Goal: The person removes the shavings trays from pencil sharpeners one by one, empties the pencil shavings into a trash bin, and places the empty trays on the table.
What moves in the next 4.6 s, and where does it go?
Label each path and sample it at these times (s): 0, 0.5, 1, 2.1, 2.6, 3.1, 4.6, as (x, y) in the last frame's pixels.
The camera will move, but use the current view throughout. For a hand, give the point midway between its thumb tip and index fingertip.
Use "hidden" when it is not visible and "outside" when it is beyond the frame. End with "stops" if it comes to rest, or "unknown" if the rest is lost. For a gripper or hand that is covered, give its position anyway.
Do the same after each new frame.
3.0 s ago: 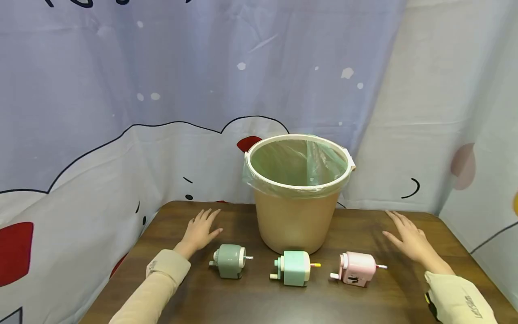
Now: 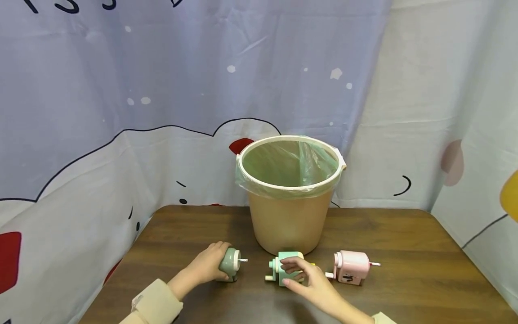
dark green pencil sharpener: (228, 264) (232, 265) (241, 270) (260, 279) (261, 282) (261, 285) (252, 282)
left hand: (229, 260) (232, 261) (241, 266) (264, 278) (265, 281) (264, 282) (255, 280)
right hand: (279, 268) (281, 267) (278, 267) (270, 280) (270, 284) (269, 285) (273, 280)

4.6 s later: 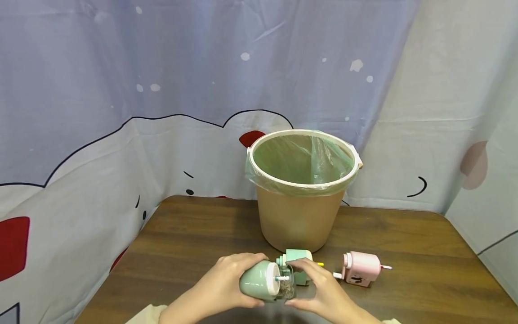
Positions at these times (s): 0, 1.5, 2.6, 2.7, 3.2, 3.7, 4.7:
dark green pencil sharpener: (260, 281) (239, 254) (242, 251) stops
clear gray shavings tray: (285, 283) (299, 266) (306, 253) (306, 251) (316, 238) (334, 212) (337, 108)
left hand: (264, 279) (241, 252) (243, 248) stops
right hand: (282, 280) (302, 265) (309, 252) (311, 250) (320, 237) (338, 211) (342, 109)

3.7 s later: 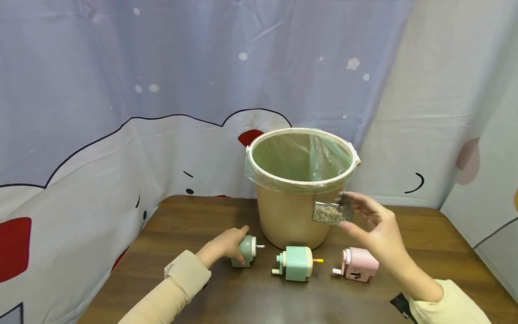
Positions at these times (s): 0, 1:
clear gray shavings tray: (333, 209) (334, 106)
right hand: (336, 207) (338, 107)

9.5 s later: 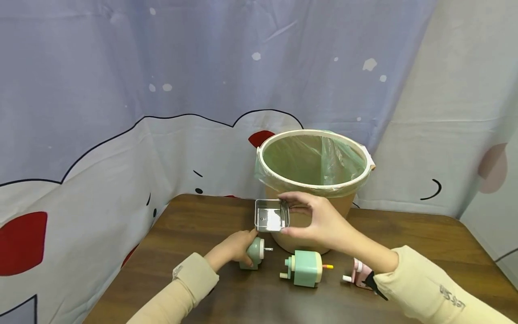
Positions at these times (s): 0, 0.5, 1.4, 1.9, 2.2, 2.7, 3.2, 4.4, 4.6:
clear gray shavings tray: (271, 215) (257, 268) (246, 305) (240, 306) stops
left hand: (252, 250) (252, 247) (254, 251) (253, 251) (254, 250) (253, 250) (254, 249) (304, 263) (304, 266)
right hand: (277, 213) (261, 262) (248, 300) (242, 300) (242, 299) (246, 293) (283, 285) (306, 268) (306, 263)

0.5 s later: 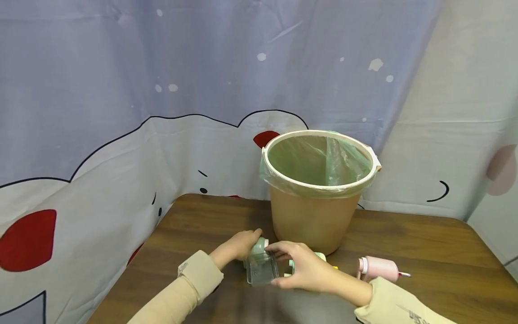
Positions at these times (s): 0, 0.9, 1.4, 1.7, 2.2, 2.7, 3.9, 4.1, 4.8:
clear gray shavings tray: (262, 268) (250, 305) (244, 306) stops
mint pencil sharpener with yellow pencil: (312, 262) (312, 262) (312, 262) (312, 262) (312, 262) (312, 262) (312, 262) (312, 269) (304, 254)
left hand: (256, 247) (258, 251) (257, 251) (258, 250) (257, 250) (258, 249) (309, 264) (309, 267) (301, 250)
right hand: (265, 262) (251, 300) (246, 300) (246, 299) (251, 293) (287, 286) (310, 268) (310, 263) (322, 246)

